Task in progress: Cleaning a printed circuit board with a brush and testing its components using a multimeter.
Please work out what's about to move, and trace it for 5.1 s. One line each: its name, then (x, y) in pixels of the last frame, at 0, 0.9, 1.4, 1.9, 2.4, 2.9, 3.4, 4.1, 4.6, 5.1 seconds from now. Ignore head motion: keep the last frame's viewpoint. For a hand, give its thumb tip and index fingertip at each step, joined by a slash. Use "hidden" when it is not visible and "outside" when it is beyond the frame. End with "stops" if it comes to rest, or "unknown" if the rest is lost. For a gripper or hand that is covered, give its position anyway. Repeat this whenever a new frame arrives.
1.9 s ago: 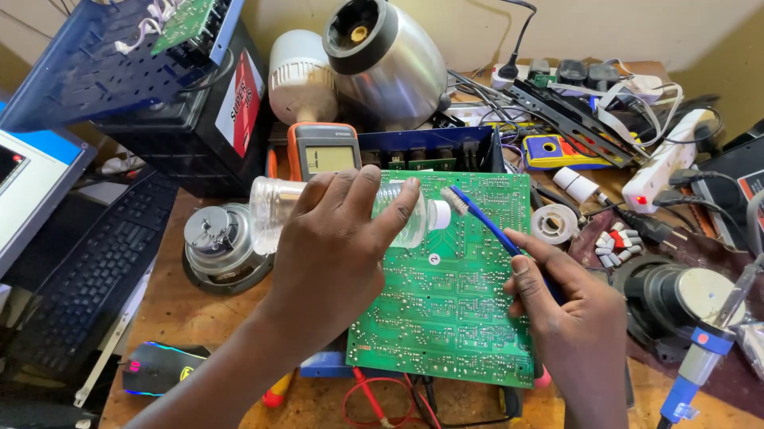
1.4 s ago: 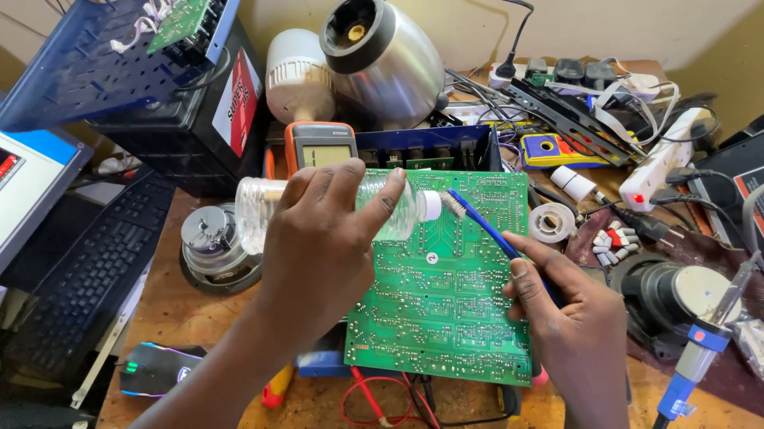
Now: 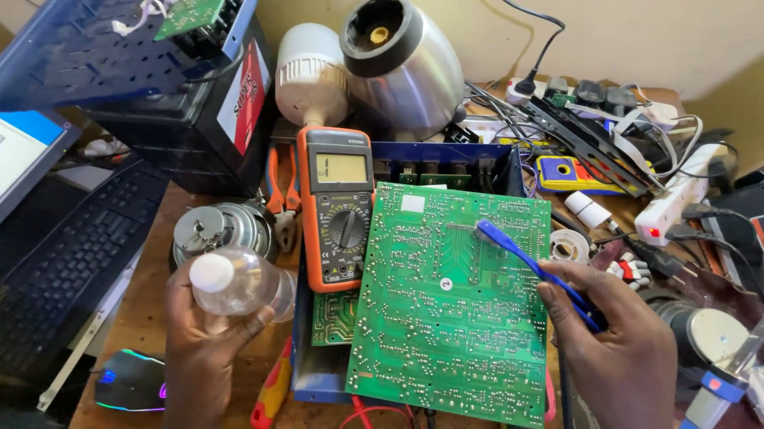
blue toothbrush: (540, 272) (528, 281) (514, 302) (524, 312) (527, 334) (562, 288) (587, 266) (546, 229) (499, 235) (477, 224)
left hand: (270, 318)/(212, 258) (426, 332)/(426, 287) (423, 325)/(424, 285) stops
right hand: (544, 289)/(547, 269) (524, 298)/(530, 269) (516, 318)/(518, 294) (528, 335)/(527, 306) (539, 359)/(535, 325) (574, 307)/(576, 286) (596, 289)/(601, 260) (546, 252)/(548, 222) (500, 256)/(495, 234) (477, 239)/(473, 224)

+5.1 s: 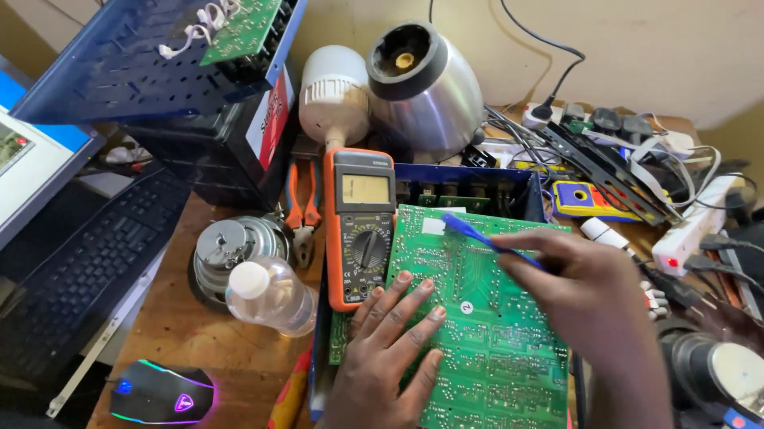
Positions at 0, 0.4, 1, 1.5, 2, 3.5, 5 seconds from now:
blue toothbrush: (499, 248) (509, 327) (499, 323) (468, 342) (520, 368) (581, 356) (578, 423)
left hand: (442, 347)/(444, 310) (441, 349)/(443, 306) (390, 346)/(402, 324) (392, 334)/(384, 309) (391, 335)/(387, 311) (391, 338)/(393, 315) (390, 344)/(395, 323)
right hand: (499, 263)/(494, 248) (523, 354)/(514, 327) (510, 345)/(495, 327) (477, 361)/(461, 342) (544, 400)/(522, 370) (611, 391)/(585, 353) outside/(578, 417)

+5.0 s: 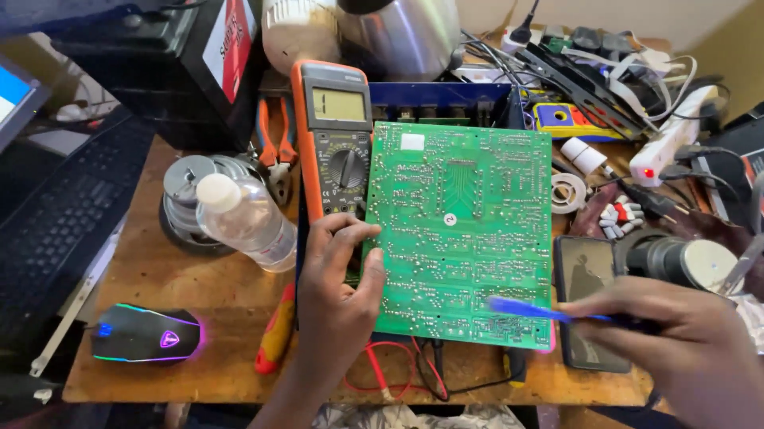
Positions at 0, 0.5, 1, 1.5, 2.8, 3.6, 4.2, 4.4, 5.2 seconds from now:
blue toothbrush: (561, 316) (487, 323) (450, 334) (580, 276) (590, 201) hidden hidden hidden hidden
left hand: (375, 252)/(379, 232) (364, 253)/(375, 244) (367, 256)/(375, 250) (369, 256)/(377, 250) stops
right hand: (578, 332)/(561, 311) (506, 344)/(483, 326) (473, 345)/(446, 337) (597, 287)/(591, 266) (600, 247)/(588, 205) (554, 207)/(549, 182) stops

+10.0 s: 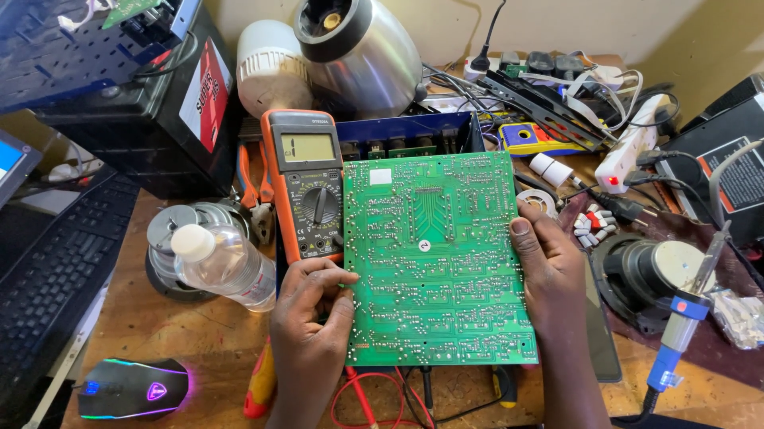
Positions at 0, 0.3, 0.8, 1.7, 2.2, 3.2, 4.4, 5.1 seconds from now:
large green circuit board: (436, 259) (436, 259) (494, 188) (403, 188) (448, 220) (444, 229) (444, 236) (442, 241)
left hand: (347, 291)/(358, 282) (347, 289)/(358, 282) (401, 269)/(407, 221) (340, 240)/(352, 185) (385, 242)/(350, 216) (367, 253)/(377, 256) (372, 256)/(380, 229) (370, 258)/(378, 229)
right hand: (517, 221)/(505, 201) (517, 221)/(503, 202) (588, 220)/(631, 108) (525, 186)/(516, 156) (499, 195)/(543, 162) (493, 269)/(521, 172) (536, 173)/(537, 119) (458, 178)/(458, 165)

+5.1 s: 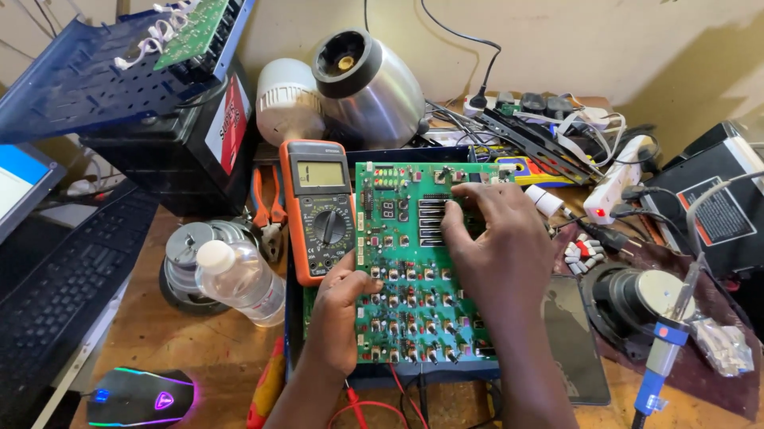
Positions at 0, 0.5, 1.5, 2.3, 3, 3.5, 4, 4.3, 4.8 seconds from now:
large green circuit board: (439, 262) (441, 262) (435, 267) (450, 270) (467, 285) (513, 249) (424, 195) (437, 243) (433, 249)
left hand: (373, 277)/(381, 250) (375, 275)/(372, 254) (381, 271)/(399, 246) (378, 255)/(356, 249) (401, 240)/(400, 226) (380, 252)/(386, 228) (388, 313)/(418, 249) (381, 271)/(401, 242) (372, 290)/(375, 251)
right hand: (455, 206)/(455, 194) (453, 197)/(451, 193) (411, 264)/(398, 235) (540, 240)/(528, 217) (547, 264)/(543, 231) (595, 248)/(601, 206) (441, 364)/(388, 280) (531, 242)/(526, 212) (513, 255)/(499, 254)

